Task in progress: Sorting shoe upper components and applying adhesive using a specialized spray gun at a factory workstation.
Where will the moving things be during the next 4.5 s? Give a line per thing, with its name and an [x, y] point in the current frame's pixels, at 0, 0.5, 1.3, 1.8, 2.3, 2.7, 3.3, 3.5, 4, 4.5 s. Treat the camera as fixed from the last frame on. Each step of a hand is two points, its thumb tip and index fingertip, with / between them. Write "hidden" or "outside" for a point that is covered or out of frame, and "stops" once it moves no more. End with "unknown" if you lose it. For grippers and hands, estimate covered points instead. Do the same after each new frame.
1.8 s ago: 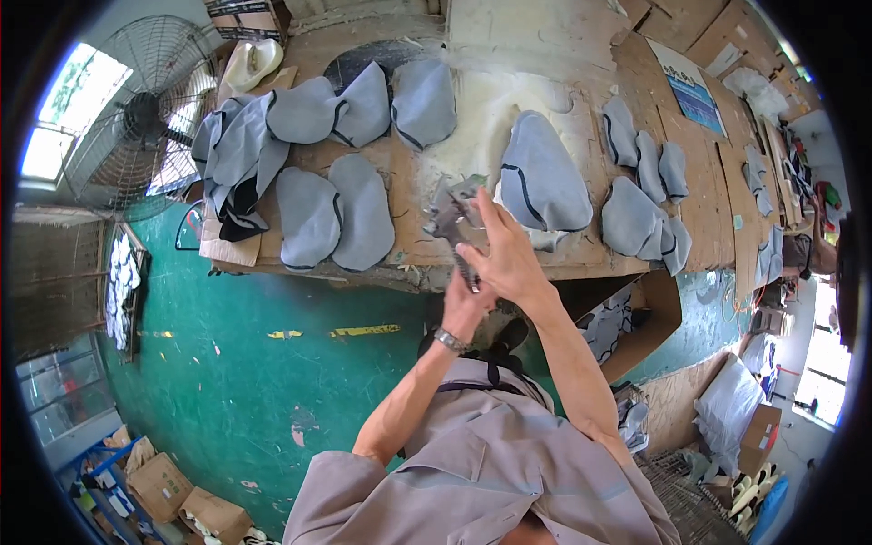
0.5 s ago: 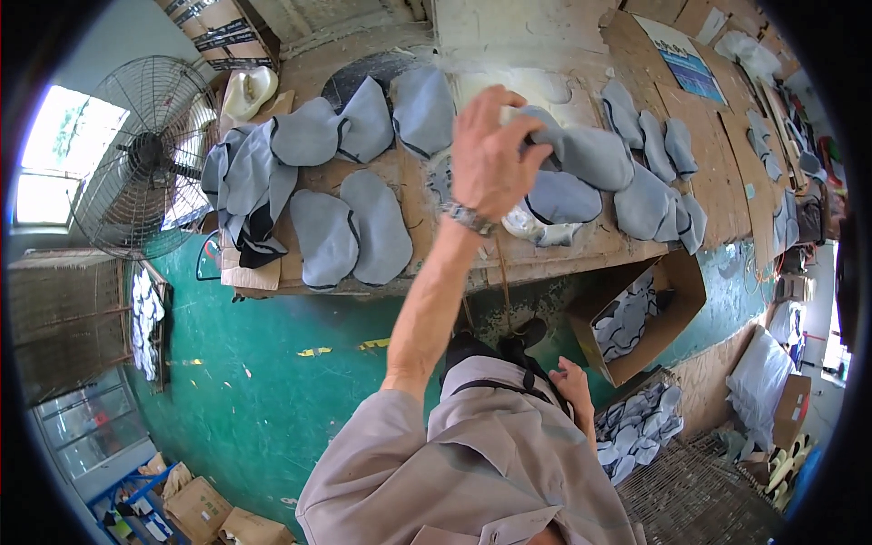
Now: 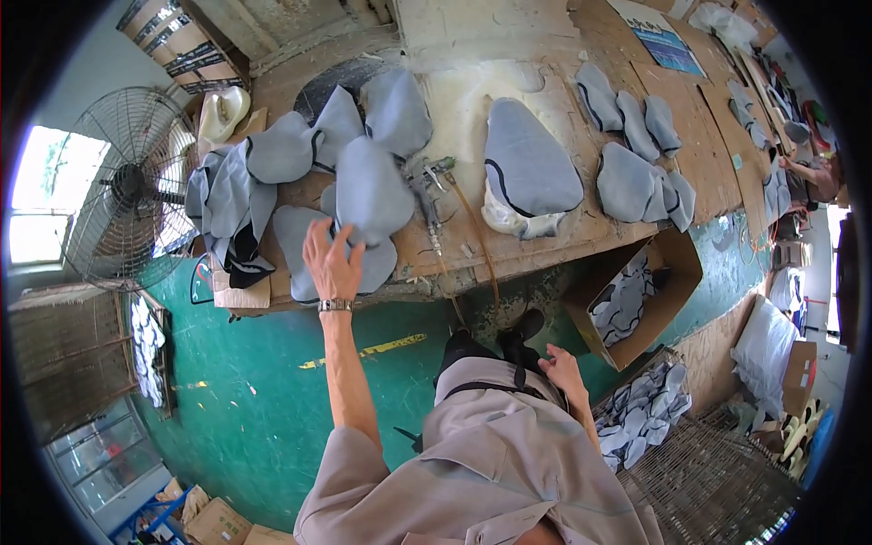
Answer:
wire rack shelf: hidden hidden hidden hidden hidden hidden hidden hidden [638, 486] [616, 443]
left hand: [359, 247]/[347, 227] [326, 234]/[323, 216] [622, 332]/[647, 314] [662, 371]/[676, 373] [567, 305]/[582, 298] [651, 334]/[662, 339] [613, 383]/[618, 391] [602, 375]/[606, 376] [585, 441]/[589, 435] [598, 457]/[601, 453]
right hand: [542, 362]/[550, 344] [527, 372]/[537, 359] [587, 447]/[588, 443] [527, 454]/[521, 452] [569, 434]/[566, 433] [541, 453]/[539, 449] [529, 501]/[528, 503] outside/[553, 544] outside [541, 538]/[544, 538]

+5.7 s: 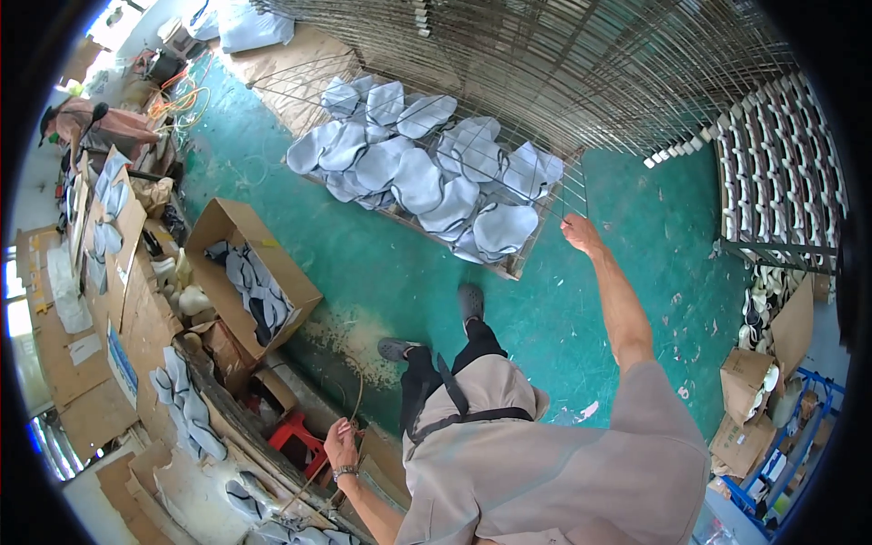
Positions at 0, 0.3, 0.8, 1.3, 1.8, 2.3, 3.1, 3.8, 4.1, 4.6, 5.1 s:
wire rack shelf: [429, 147] [427, 152] [406, 157] [364, 180] stops
grey shoe upper: [176, 368] [176, 368] [176, 368] [176, 368] [176, 368] [176, 368] [176, 376] [164, 385] [193, 322] [360, 272] [475, 223]
pair of grey shoe uppers: [199, 425] [199, 425] [199, 425] [199, 425] [199, 425] [199, 425] [199, 433] [178, 441] [170, 438] [231, 348] [330, 249]
left hand: [347, 434]/[343, 423] [350, 445]/[349, 435] [313, 433]/[313, 421] [294, 433]/[293, 421] [309, 447]/[306, 436] [229, 435]/[223, 431] [203, 427]/[218, 428] [192, 452]/[193, 445] [186, 471]/[186, 466] [217, 369]/[220, 360] [314, 267]/[310, 263]
right hand: [557, 224]/[562, 226] [551, 223]/[558, 232] [520, 236]/[528, 245] [437, 309]/[449, 300] [430, 345]/[436, 342] [434, 353]/[439, 358] [181, 371]/[189, 366] [161, 379]/[162, 369] [205, 329]/[210, 319] [380, 267]/[389, 263] [466, 247]/[478, 260]

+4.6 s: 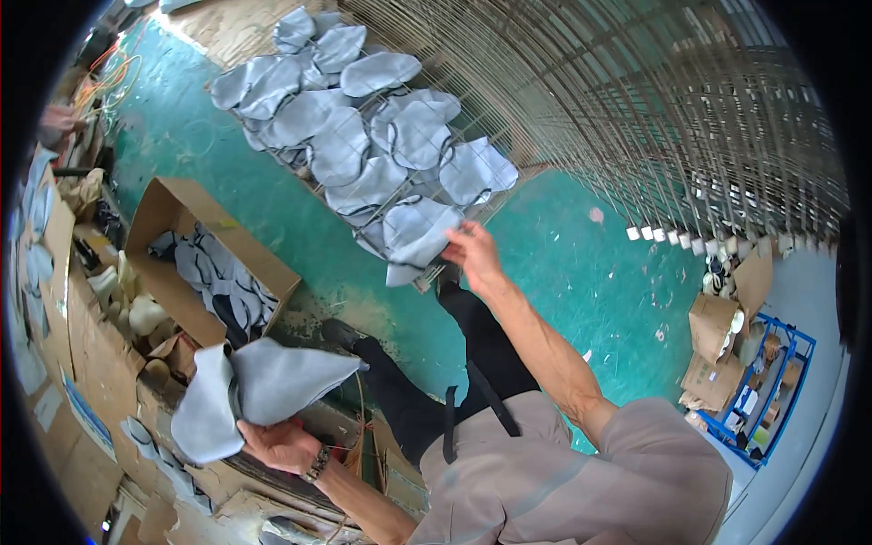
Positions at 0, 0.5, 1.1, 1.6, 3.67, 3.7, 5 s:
grey shoe upper: [420, 238] [498, 174] [492, 178] stops
pair of grey shoe uppers: [252, 391] [375, 209] [421, 128] [418, 133] hidden hidden [427, 137]
grey shoe upper: hidden hidden hidden hidden [105, 332] [107, 313] [436, 222]
pair of grey shoe uppers: hidden hidden hidden hidden [121, 461] [116, 451] [371, 182]
left hand: [238, 429]/[235, 412] [355, 238]/[343, 233] [419, 141]/[412, 149] [419, 188]/[411, 188] [126, 503]/[122, 504] [123, 500]/[118, 498] [352, 205]/[335, 205]
right hand: [450, 230]/[454, 224] [491, 201]/[499, 216] [475, 206]/[480, 188] [428, 142]/[427, 130] [88, 371]/[89, 367] [89, 353]/[91, 348] [424, 264]/[426, 282]

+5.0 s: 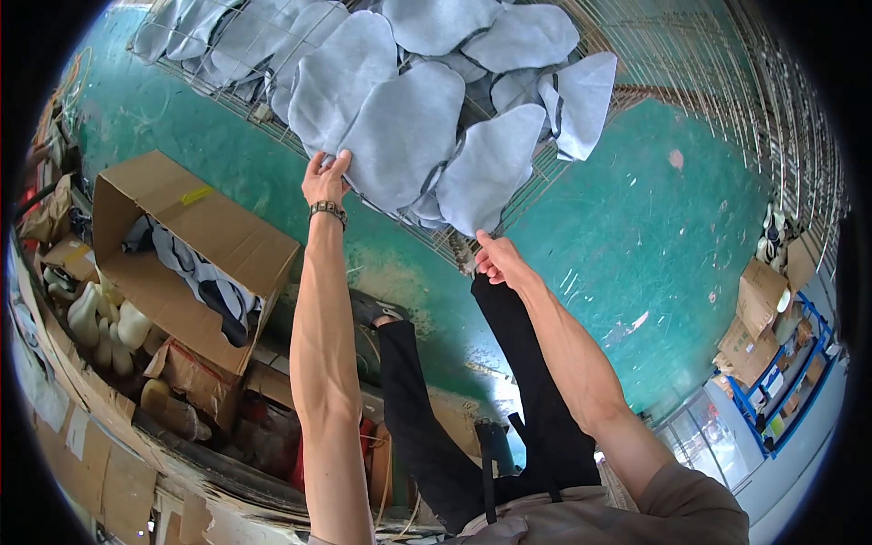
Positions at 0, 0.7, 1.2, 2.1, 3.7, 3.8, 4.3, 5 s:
grey shoe upper: hidden hidden hidden [396, 511] [396, 511] [396, 511] [423, 540] [387, 528]
pair of grey shoe uppers: [375, 112] [399, 101] hidden hidden [372, 83] stops
left hand: [348, 151]/[324, 152] [362, 145]/[338, 145] [358, 361]/[347, 352] [421, 497]/[417, 488] [408, 536]/[409, 532] [407, 540]/[408, 535] outside outside
right hand: [473, 236]/[475, 261] [361, 112]/[358, 106] [443, 152]/[428, 149] [501, 316]/[503, 303] [366, 500]/[367, 494] [371, 505]/[371, 499] outside outside

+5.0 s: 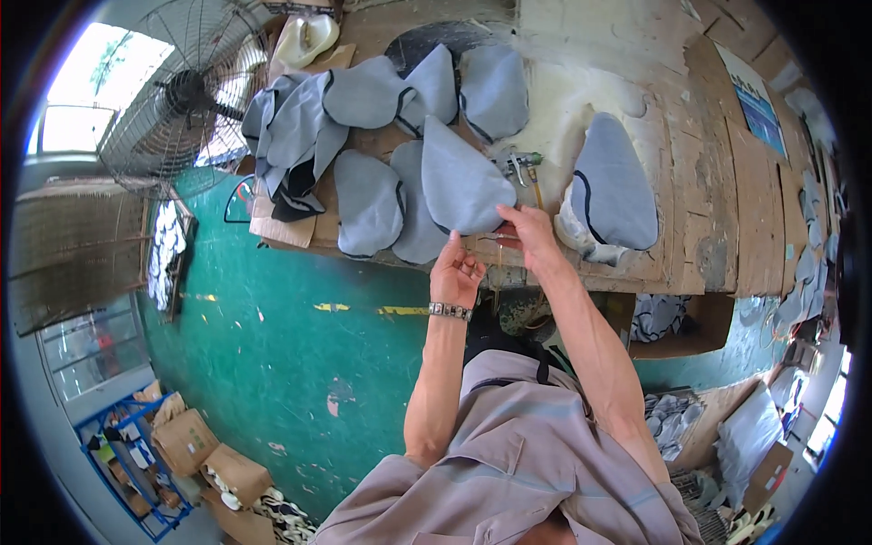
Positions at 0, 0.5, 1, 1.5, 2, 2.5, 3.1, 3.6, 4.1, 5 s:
grey shoe upper: [461, 180] [483, 182] [502, 224] [553, 268] [672, 346] [664, 474] [627, 514] [653, 493] [619, 474] [623, 472]
pair of grey shoe uppers: [390, 203] [390, 203] [393, 202] [404, 249] [649, 249] [707, 396] [712, 449] [713, 452] [692, 457] [662, 464]
left hand: [451, 235]/[456, 245] [383, 254]/[380, 263] [390, 238]/[380, 243] [329, 250]/[316, 236] [665, 291]/[647, 223] [741, 390]/[734, 375] [733, 440]/[733, 429] [722, 444]/[724, 434] [697, 449]/[699, 441] [662, 456]/[661, 442]
right hand: [498, 205]/[496, 214] [512, 206]/[512, 210] [530, 256]/[528, 252] [577, 307]/[576, 286] [680, 427]/[683, 406] [661, 506]/[664, 497] [632, 528]/[628, 523] [652, 506]/[649, 503] [624, 465]/[612, 463] [664, 463]/[660, 460]

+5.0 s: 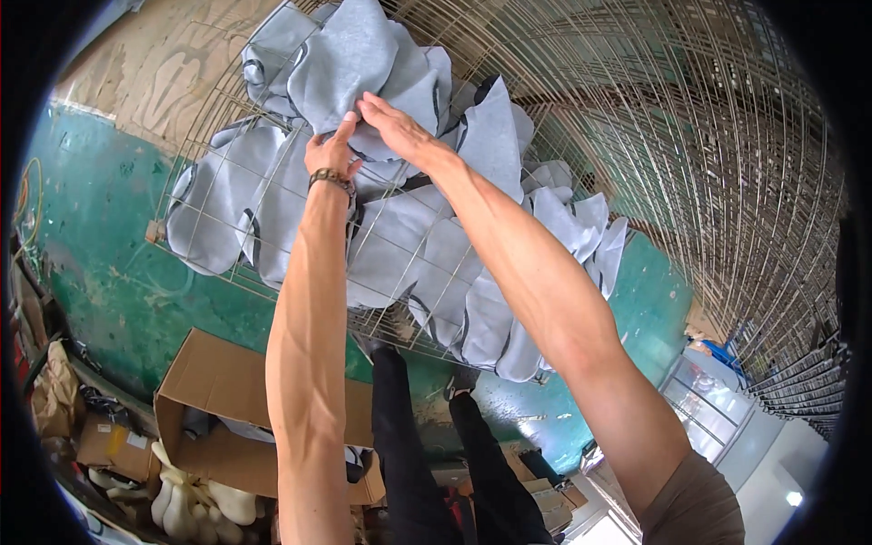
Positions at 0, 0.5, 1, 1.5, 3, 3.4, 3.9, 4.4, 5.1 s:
pair of grey shoe uppers: [365, 75] [396, 70] [396, 70] [396, 70] [396, 70] hidden hidden hidden hidden
left hand: [353, 113]/[329, 135] [314, 374]/[311, 364] [386, 486]/[374, 474] [479, 522]/[478, 520] [493, 542]/[491, 537] outside outside outside outside
right hand: [368, 100]/[365, 92] [411, 225]/[420, 199] [596, 440]/[608, 419] [737, 400]/[773, 388] [732, 387]/[757, 367] [631, 396]/[641, 373] [505, 507]/[499, 496] outside outside

